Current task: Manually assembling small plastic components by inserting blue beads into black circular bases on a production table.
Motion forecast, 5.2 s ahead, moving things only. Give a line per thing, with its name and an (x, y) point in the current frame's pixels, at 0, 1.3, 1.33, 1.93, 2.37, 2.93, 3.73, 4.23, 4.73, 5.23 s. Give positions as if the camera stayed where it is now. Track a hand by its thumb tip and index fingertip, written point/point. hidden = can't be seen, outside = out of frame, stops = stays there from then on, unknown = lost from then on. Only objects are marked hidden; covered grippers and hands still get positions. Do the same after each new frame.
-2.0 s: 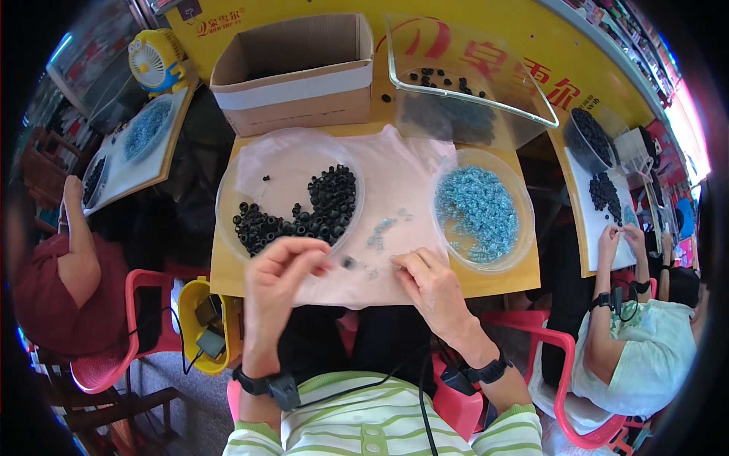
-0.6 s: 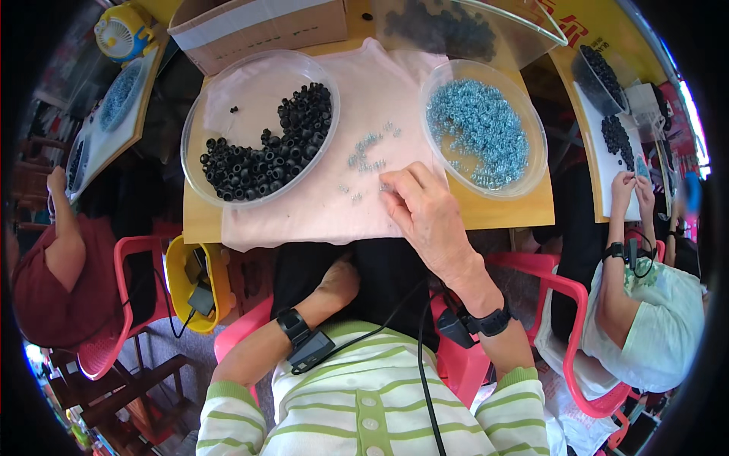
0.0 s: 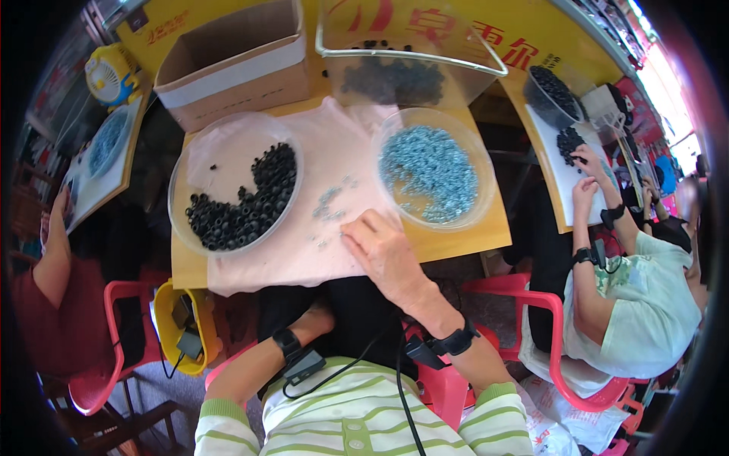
black round plastic base: hidden hidden hidden (335, 298) (339, 287) (333, 280) (310, 279) (311, 308) (310, 311) (330, 308)
small black plastic plug: hidden hidden hidden hidden hidden (346, 284) hidden hidden (341, 230) (356, 243)
left hand: (328, 313)/(334, 307) (326, 317)/(326, 315) (326, 315)/(328, 312) (331, 304)/(354, 279) (336, 310)/(344, 275) (321, 285)/(333, 269) (298, 282)/(306, 268) (308, 320)/(308, 295) (306, 324)/(302, 302) (323, 318)/(325, 299)
right hand: (351, 239)/(350, 235) (366, 247)/(368, 240) (369, 248)/(371, 242) (378, 259)/(368, 243) (375, 255)/(369, 243) (354, 292)/(347, 272) (306, 250)/(293, 224) (260, 190)/(259, 188) (351, 238)/(344, 226) (368, 247)/(366, 234)

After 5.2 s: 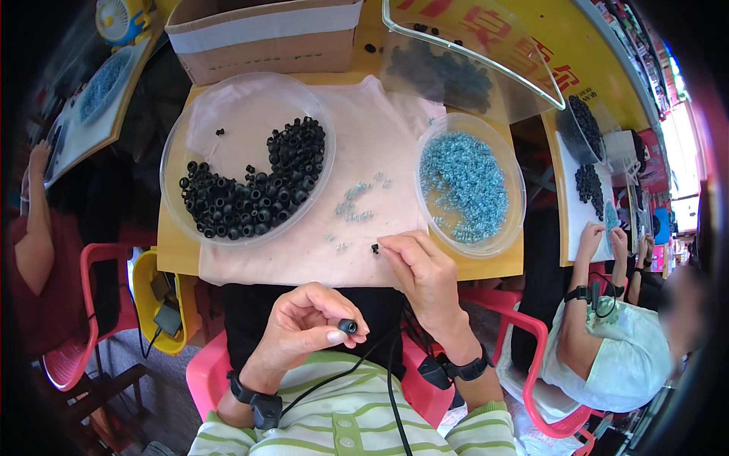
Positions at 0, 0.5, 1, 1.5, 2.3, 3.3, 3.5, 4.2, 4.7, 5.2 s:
black round plastic base: (347, 326) (346, 314) (340, 317) (349, 291) (366, 296) (389, 232) (487, 66) hidden hidden hidden
black round plastic base: hidden hidden hidden hidden hidden hidden hidden (258, 200) (299, 227) (338, 257)
left hand: (338, 336)/(342, 315) (338, 320)/(346, 302) (333, 324)/(340, 305) (344, 298)/(345, 285) (350, 300)/(357, 291) (355, 258)/(362, 243) (283, 212)/(285, 187) (272, 206)/(268, 185) (295, 237)/(296, 213) (332, 266)/(336, 244)
right hand: (386, 254)/(387, 241) (380, 256)/(377, 245) (380, 252)/(376, 241) (381, 262)/(382, 252) (376, 298)/(380, 282) (403, 241)/(405, 221) (486, 85)/(496, 69) (357, 258)/(357, 248) (358, 250)/(360, 246) (359, 266)/(362, 256)

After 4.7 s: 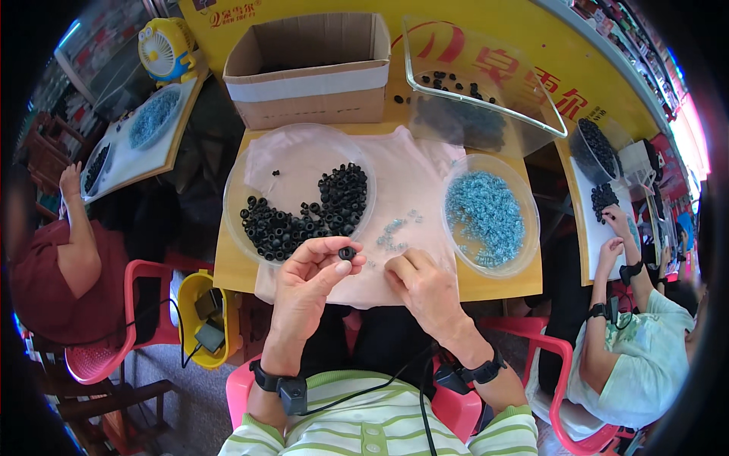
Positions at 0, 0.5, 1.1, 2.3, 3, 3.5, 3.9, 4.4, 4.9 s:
black round plastic base: (346, 253) (377, 279) (379, 277) (381, 298) (381, 293) (383, 294) (385, 298) (392, 312) (394, 310)
small black plastic plug: hidden hidden (400, 280) (411, 262) (411, 262) (411, 265) (406, 288) (396, 308) hidden
left hand: (343, 260)/(344, 242) (372, 286)/(375, 269) (380, 284)/(382, 272) (373, 305)/(379, 287) (378, 301)/(382, 288) (378, 298)/(379, 287) (378, 300)/(380, 291) (383, 318)/(385, 308) (381, 318)/(386, 308)
right hand: (394, 275)/(395, 272) (395, 286)/(397, 277) (407, 290)/(413, 283) (399, 298)/(398, 290) (402, 319)/(389, 290) (412, 277)/(415, 265) (415, 293)/(411, 283) (402, 311)/(402, 299) (399, 320)/(401, 302)

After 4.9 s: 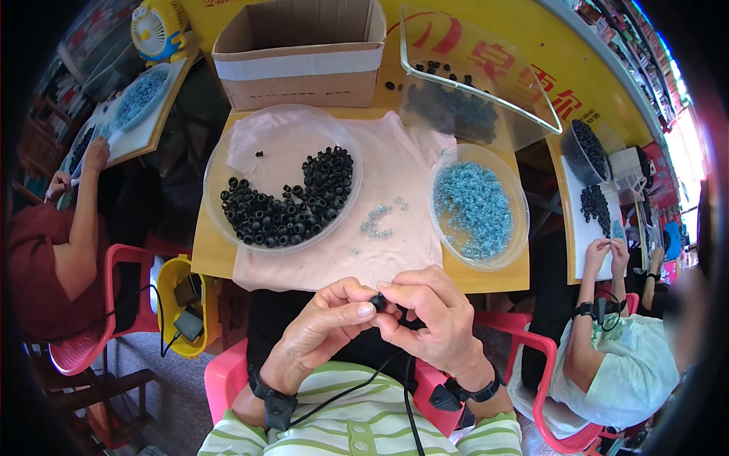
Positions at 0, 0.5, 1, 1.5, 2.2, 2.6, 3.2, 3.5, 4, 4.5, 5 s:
black round plastic base: (378, 302) (394, 246) hidden hidden hidden hidden hidden hidden hidden hidden hidden
black round plastic base: hidden hidden hidden (298, 204) (347, 289) (346, 272) (354, 272) (355, 273) (358, 281) (375, 306) (362, 287)
small black plastic plug: hidden hidden hidden hidden hidden hidden (374, 271) (374, 251) stops
left hand: (364, 310)/(369, 300) (375, 255)/(380, 246) (296, 202)/(293, 187) (303, 212)/(295, 199) (343, 295)/(340, 280) (343, 280)/(344, 263) (351, 278)/(353, 265) (352, 279)/(355, 266) (354, 287)/(355, 273) (368, 313)/(372, 295) (355, 294)/(358, 281)
right hand: (383, 312)/(386, 293) (406, 253)/(407, 228) (496, 100)/(506, 86) (361, 268)/(363, 258) (390, 285)/(394, 274) (381, 284)/(380, 265) (381, 276)/(384, 268) (386, 260)/(387, 252) (399, 267)/(398, 259) (394, 310)/(395, 299) (384, 309)/(373, 283)

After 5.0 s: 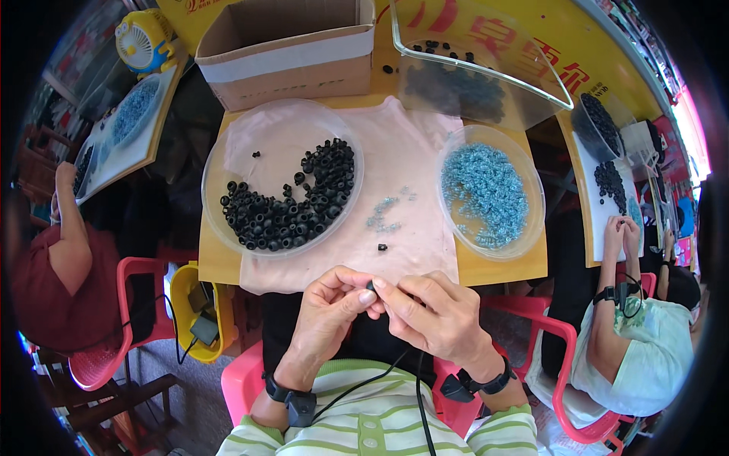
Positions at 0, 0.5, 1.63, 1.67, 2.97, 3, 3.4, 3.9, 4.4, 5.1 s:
black round plastic base: (371, 286) (370, 279) (391, 293) (392, 292) hidden hidden hidden hidden hidden hidden
black round plastic base: hidden hidden hidden hidden hidden hidden (298, 181) (371, 273) (377, 276) (377, 264)
small black plastic plug: (382, 246) hidden (400, 288) (401, 287) hidden hidden hidden hidden hidden hidden
left hand: (365, 294)/(368, 280) (364, 284)/(367, 272) (382, 301)/(382, 288) (382, 301)/(383, 289) (296, 179)/(295, 170) (296, 181)/(296, 171) (297, 193)/(301, 170) (369, 284)/(367, 264) (370, 282)/(368, 267) (369, 269)/(371, 258)
right hand: (395, 308)/(381, 283) (395, 262)/(389, 247) (406, 296)/(406, 284) (407, 297)/(407, 284) (507, 66)/(518, 58) (507, 66)/(519, 57) (462, 206)/(468, 181) (399, 284)/(405, 277) (394, 285)/(402, 280) (394, 275)/(400, 270)

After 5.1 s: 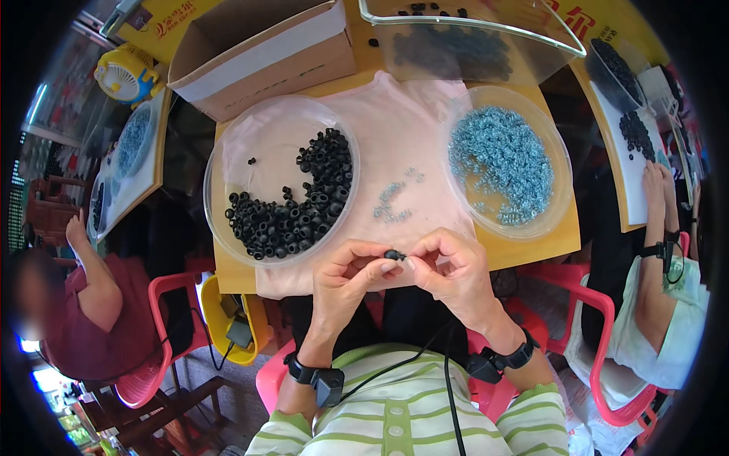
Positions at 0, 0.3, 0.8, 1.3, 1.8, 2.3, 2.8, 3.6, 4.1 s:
black round plastic base: (392, 255) (389, 253) (393, 254) (393, 250) (393, 250) (380, 266) (411, 289) (384, 263) (386, 256)
small black plastic plug: (402, 256) (415, 237) (408, 239) stops
small translucent blue bead: hidden hidden hidden (415, 216) (428, 234) (421, 260) (421, 286) hidden hidden
left hand: (383, 262)/(385, 249) (385, 261)/(385, 249) (390, 264)/(390, 249) (390, 259)/(390, 247) (391, 262)/(387, 248) (374, 271)/(376, 257) (401, 299)/(401, 282) (378, 267)/(383, 255) (378, 262)/(383, 249)
right hand: (411, 265)/(417, 259) (425, 248)/(428, 243) (420, 220)/(416, 210) (425, 226)/(426, 218) (435, 241)/(439, 232) (429, 262)/(432, 249) (430, 290)/(427, 280) (428, 248)/(423, 233) (422, 249)/(417, 235)

